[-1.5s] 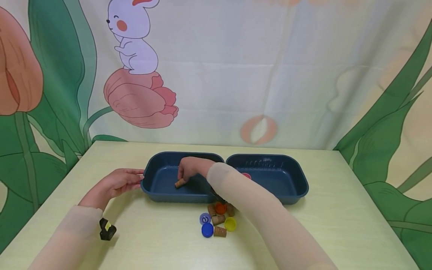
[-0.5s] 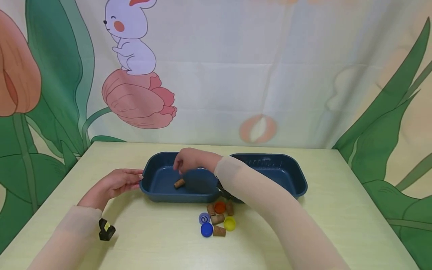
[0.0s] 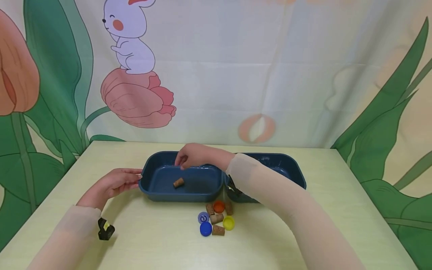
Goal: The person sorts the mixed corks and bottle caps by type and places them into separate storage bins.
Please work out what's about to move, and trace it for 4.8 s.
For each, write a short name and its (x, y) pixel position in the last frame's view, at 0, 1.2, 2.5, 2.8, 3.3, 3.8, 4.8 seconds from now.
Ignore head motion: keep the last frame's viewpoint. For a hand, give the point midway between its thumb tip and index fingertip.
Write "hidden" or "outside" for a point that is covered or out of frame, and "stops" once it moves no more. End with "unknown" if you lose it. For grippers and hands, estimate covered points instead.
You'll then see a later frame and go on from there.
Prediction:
yellow bottle cap: (229, 223) (229, 223) (229, 223) (229, 223) (229, 223) (229, 222) (238, 215)
right hand: (178, 164) (206, 168) (229, 205) (226, 210) (225, 212) (224, 213) (232, 207)

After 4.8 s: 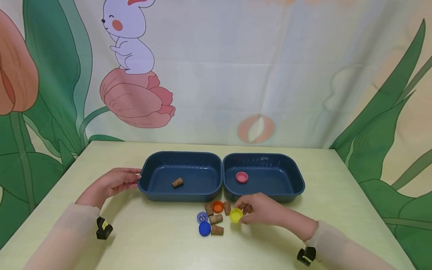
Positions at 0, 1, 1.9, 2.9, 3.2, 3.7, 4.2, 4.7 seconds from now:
yellow bottle cap: (236, 215) (257, 198) (264, 174) (257, 164) (257, 165) (257, 168) (254, 172) (254, 173)
right hand: (230, 208) (248, 194) (255, 171) (248, 162) (249, 162) (248, 165) (247, 167) (246, 169)

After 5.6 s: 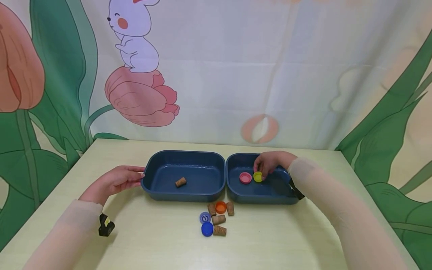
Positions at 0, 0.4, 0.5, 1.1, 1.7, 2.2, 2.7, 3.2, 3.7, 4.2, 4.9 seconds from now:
right hand: (250, 171) (248, 171) (248, 171) (248, 168) (250, 159) (252, 178) (238, 201) (222, 217) (219, 219) stops

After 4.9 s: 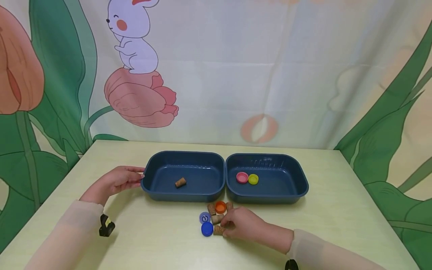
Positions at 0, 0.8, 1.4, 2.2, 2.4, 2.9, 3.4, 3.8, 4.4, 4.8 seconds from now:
brown cork: (219, 230) (223, 229) (223, 217) (224, 201) (223, 197) (218, 179) (209, 165) (203, 159) (193, 152) (184, 149)
right hand: (218, 220) (221, 218) (222, 209) (222, 196) (222, 192) (217, 176) (208, 163) (203, 157) (195, 150) (186, 147)

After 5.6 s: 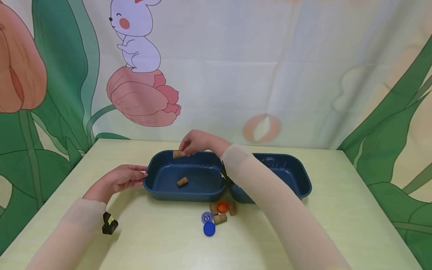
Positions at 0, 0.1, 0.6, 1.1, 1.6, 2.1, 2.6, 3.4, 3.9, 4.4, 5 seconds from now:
brown cork: (178, 154) (178, 155) (178, 160) (178, 164) (181, 166) (183, 168) (185, 170) (187, 172) (187, 173) (187, 173) (183, 166)
right hand: (181, 151) (180, 152) (180, 156) (180, 160) (182, 161) (184, 163) (185, 164) (187, 166) (188, 166) (187, 164) (182, 151)

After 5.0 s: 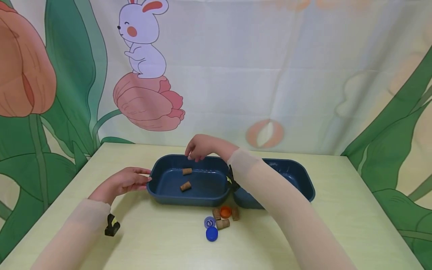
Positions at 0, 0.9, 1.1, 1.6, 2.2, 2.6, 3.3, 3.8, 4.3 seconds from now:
right hand: (186, 155) (200, 172) (208, 179) (226, 193) (233, 205) (234, 207) (231, 209) (230, 208) (229, 205)

